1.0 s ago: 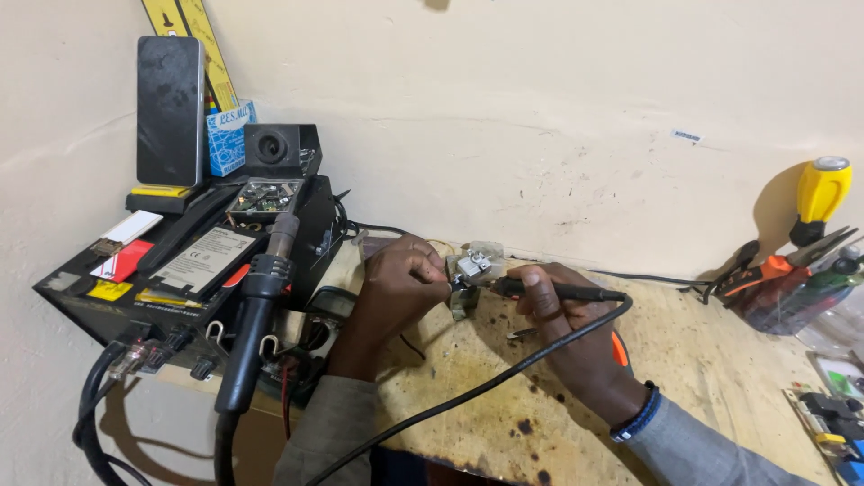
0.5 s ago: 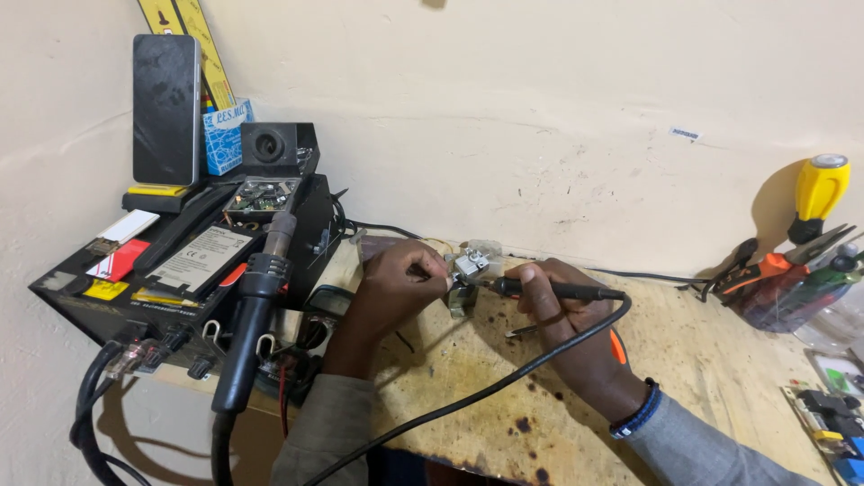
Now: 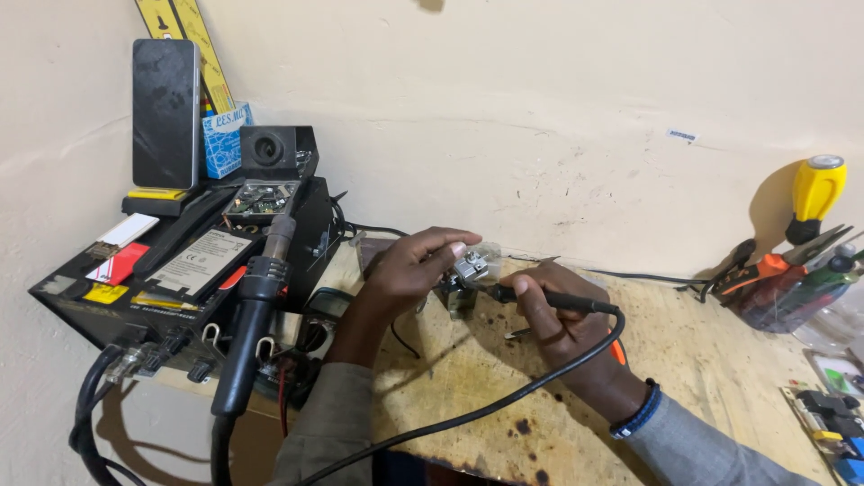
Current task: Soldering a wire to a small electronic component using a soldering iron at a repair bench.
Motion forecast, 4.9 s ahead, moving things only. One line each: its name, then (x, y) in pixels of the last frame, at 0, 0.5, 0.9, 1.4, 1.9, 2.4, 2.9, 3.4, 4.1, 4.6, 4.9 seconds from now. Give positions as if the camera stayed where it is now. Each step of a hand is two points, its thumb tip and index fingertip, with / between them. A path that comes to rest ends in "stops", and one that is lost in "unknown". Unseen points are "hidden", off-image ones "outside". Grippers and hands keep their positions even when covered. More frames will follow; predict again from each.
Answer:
left hand: (461, 246)/(479, 234) (468, 257)/(478, 243) (471, 252)/(482, 239) (472, 251)/(486, 238) (470, 254)/(484, 240) (468, 259)/(481, 246) (468, 259)/(481, 246) (464, 261)/(474, 242) (466, 256)/(476, 239) (444, 276)/(485, 234) (443, 281)/(483, 241)

